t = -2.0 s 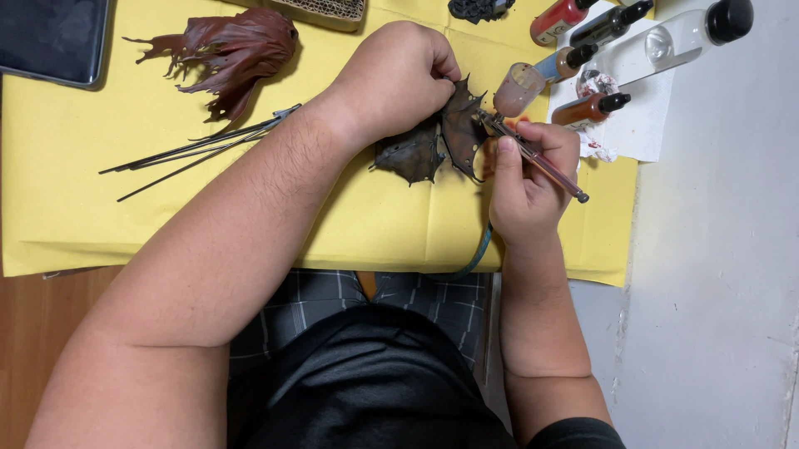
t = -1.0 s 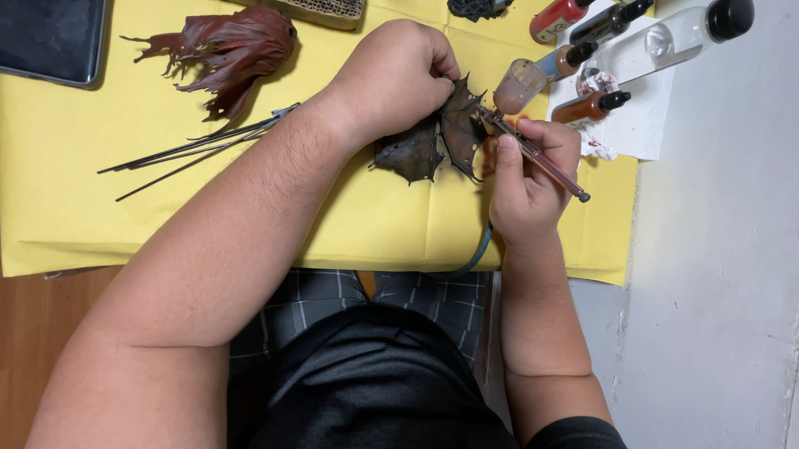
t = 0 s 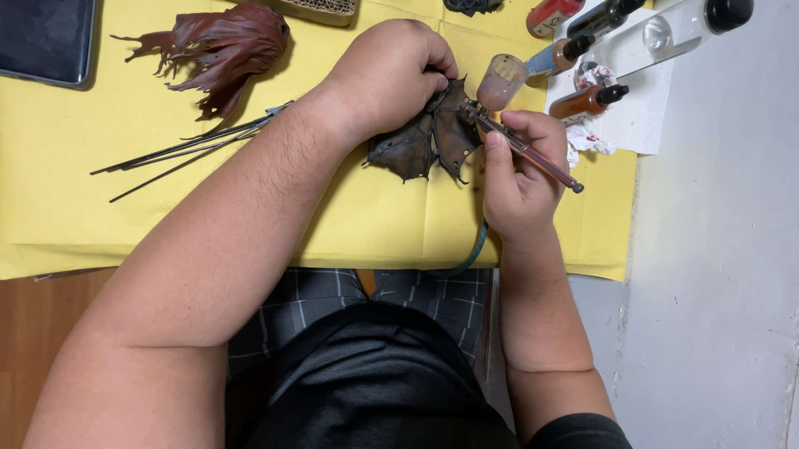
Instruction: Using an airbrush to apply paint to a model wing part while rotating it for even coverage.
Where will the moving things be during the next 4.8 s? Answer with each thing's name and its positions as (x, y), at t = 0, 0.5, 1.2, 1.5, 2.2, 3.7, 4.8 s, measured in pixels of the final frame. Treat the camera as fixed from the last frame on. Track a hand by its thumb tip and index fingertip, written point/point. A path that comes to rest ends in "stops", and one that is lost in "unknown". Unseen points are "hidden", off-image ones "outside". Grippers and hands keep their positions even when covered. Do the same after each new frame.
pink and silver airbrush with paint cup: (514, 143) (509, 146) (507, 147) (518, 143) (515, 143) (522, 135) (590, 155)
dark bat-like model wing: (452, 130) (450, 131) (451, 132) (454, 131) (453, 131) (456, 131) (462, 99)
left hand: (438, 80)/(452, 77) (437, 80)/(452, 76) (438, 80)/(453, 76) (439, 81)/(453, 77) (440, 81)/(454, 77) (441, 82)/(444, 73) (434, 68)/(429, 57)
right hand: (497, 135)/(506, 122) (493, 138)/(506, 124) (492, 142)/(504, 128) (499, 135)/(513, 123) (498, 136)/(512, 122) (504, 125)/(518, 115) (579, 141)/(602, 124)

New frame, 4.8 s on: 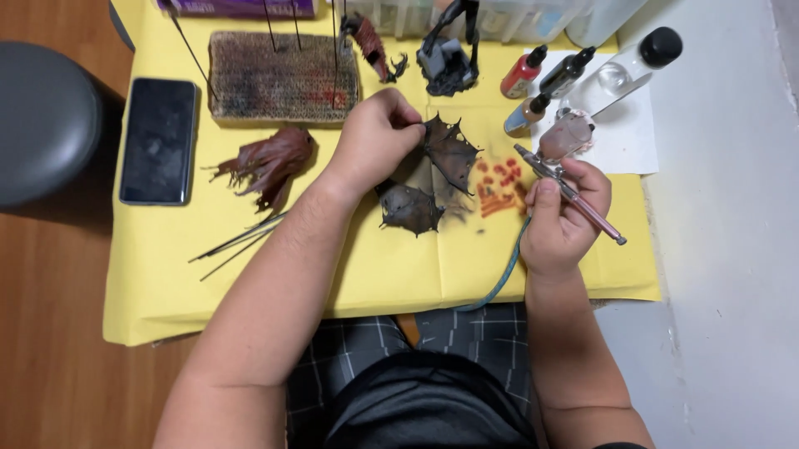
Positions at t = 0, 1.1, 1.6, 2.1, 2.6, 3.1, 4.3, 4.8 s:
pink and silver airbrush with paint cup: (563, 188) (560, 219) (555, 220) (556, 218) (554, 215) (556, 217) (545, 218) (479, 207)
dark bat-like model wing: (451, 152) (448, 140) (445, 133) stops
dark bat-like model wing: (409, 208) (409, 208) (409, 208) (409, 208) (410, 194) (408, 201) (401, 179) (401, 167)
left hand: (421, 131)/(416, 123) (421, 119)/(422, 96) outside/(444, 443) (467, 373)/(452, 363) (395, 189)/(399, 162) (392, 194)/(399, 174) (374, 181)/(358, 183) (368, 162)/(368, 168)
right hand: (551, 177)/(568, 161) (549, 208)/(558, 197) (542, 212)/(556, 203) (542, 209)/(555, 201) (541, 202)/(550, 191) (542, 206)/(552, 193) (531, 205)/(540, 192) (461, 199)/(467, 183)

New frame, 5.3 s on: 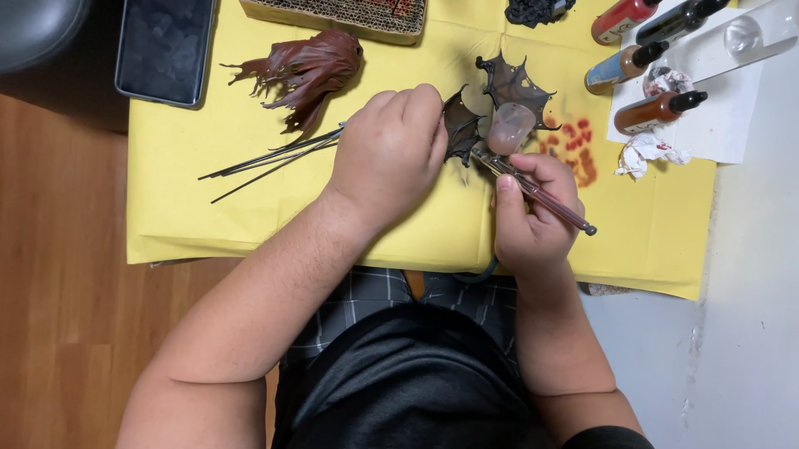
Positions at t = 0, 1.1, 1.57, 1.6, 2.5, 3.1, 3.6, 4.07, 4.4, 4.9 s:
pink and silver airbrush with paint cup: (524, 186) (518, 186) (523, 185) (521, 186) (532, 184) (536, 185) (543, 187) (531, 187) (524, 187) (522, 190)
right hand: (512, 170)/(519, 157) (500, 178)/(511, 164) (505, 178)/(517, 165) (504, 179)/(515, 165) (515, 176)/(525, 166) (518, 176)/(529, 168) (523, 178)/(537, 160) (511, 176)/(521, 159) (505, 179)/(517, 165) (503, 182)/(514, 168)

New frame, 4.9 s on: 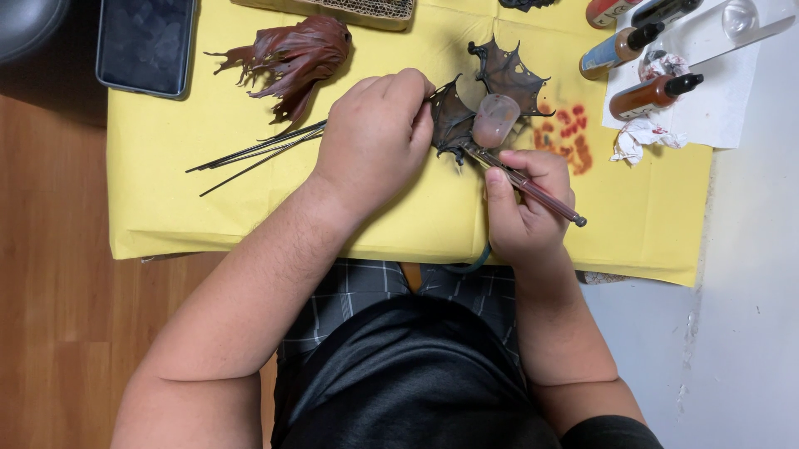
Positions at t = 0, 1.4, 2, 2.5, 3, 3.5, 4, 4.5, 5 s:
pink and silver airbrush with paint cup: (517, 180) (532, 173) (519, 173) (521, 174) (527, 171) (524, 174) (528, 174) (530, 171) (536, 173)
right hand: (498, 171)/(509, 157) (513, 164)/(524, 145) (501, 165)/(512, 151) (504, 165)/(515, 153) (509, 163)/(521, 140) (505, 165)/(518, 152) (510, 163)/(522, 153) (512, 161)/(525, 146) (518, 164)/(528, 148)

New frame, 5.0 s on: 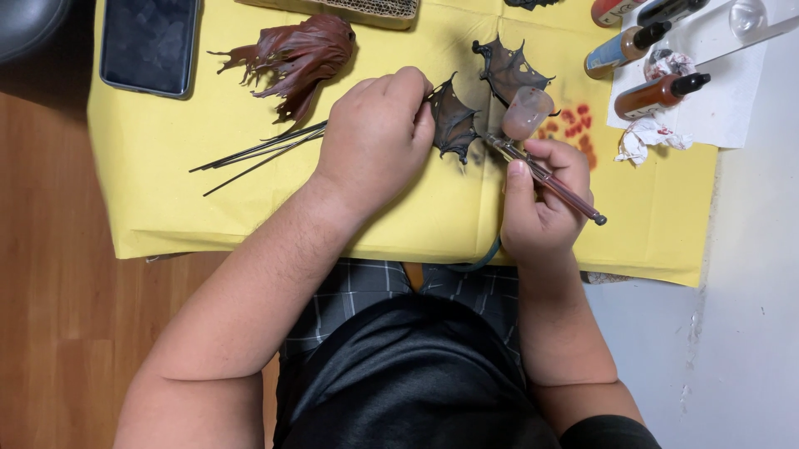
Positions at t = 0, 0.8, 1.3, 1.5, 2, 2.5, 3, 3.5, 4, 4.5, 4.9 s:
pink and silver airbrush with paint cup: (539, 173) (534, 175) (532, 167) (528, 168) (432, 191) (481, 161) (537, 141) (528, 145) stops
dark bat-like model wing: (453, 121) (452, 120) (452, 119) (452, 116) (352, 153) (396, 132) (473, 90) stops
left hand: (420, 107)/(412, 108) (422, 109)/(416, 106) (424, 105)/(416, 90) (425, 101)/(415, 95) (318, 129)/(317, 128) (372, 87)/(370, 87) (467, 44)/(454, 57) (471, 46)/(459, 56) stops
right hand: (521, 164)/(531, 148) (516, 167)/(529, 153) (513, 156)/(524, 139) (510, 159)/(521, 139) (408, 176)/(410, 159) (457, 145)/(463, 127) (518, 129)/(526, 111) (509, 136)/(520, 122) stops

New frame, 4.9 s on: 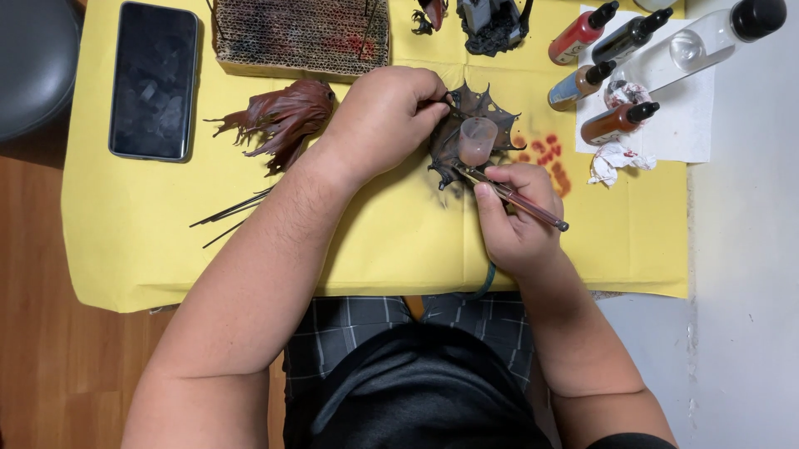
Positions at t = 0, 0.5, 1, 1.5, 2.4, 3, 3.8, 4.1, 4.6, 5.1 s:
pink and silver airbrush with paint cup: (503, 192) (514, 189) (508, 187) (510, 189) (515, 184) stops
left hand: (443, 106)/(435, 110) (443, 107)/(434, 112) (443, 108)/(436, 112) (443, 108)/(436, 112) (442, 108)/(435, 113) (439, 107)/(429, 114) (441, 110)/(434, 116) (441, 109)/(434, 115) (434, 111)/(415, 126) (437, 109)/(420, 122)
right hand: (486, 184)/(495, 173) (496, 178)/(501, 162) (489, 180)/(500, 167) (493, 181)/(502, 171) (495, 175)/(503, 158) (496, 178)/(505, 169) (497, 178)/(509, 164) (495, 178)/(506, 165) (502, 172)/(512, 156) (498, 172)/(511, 161)

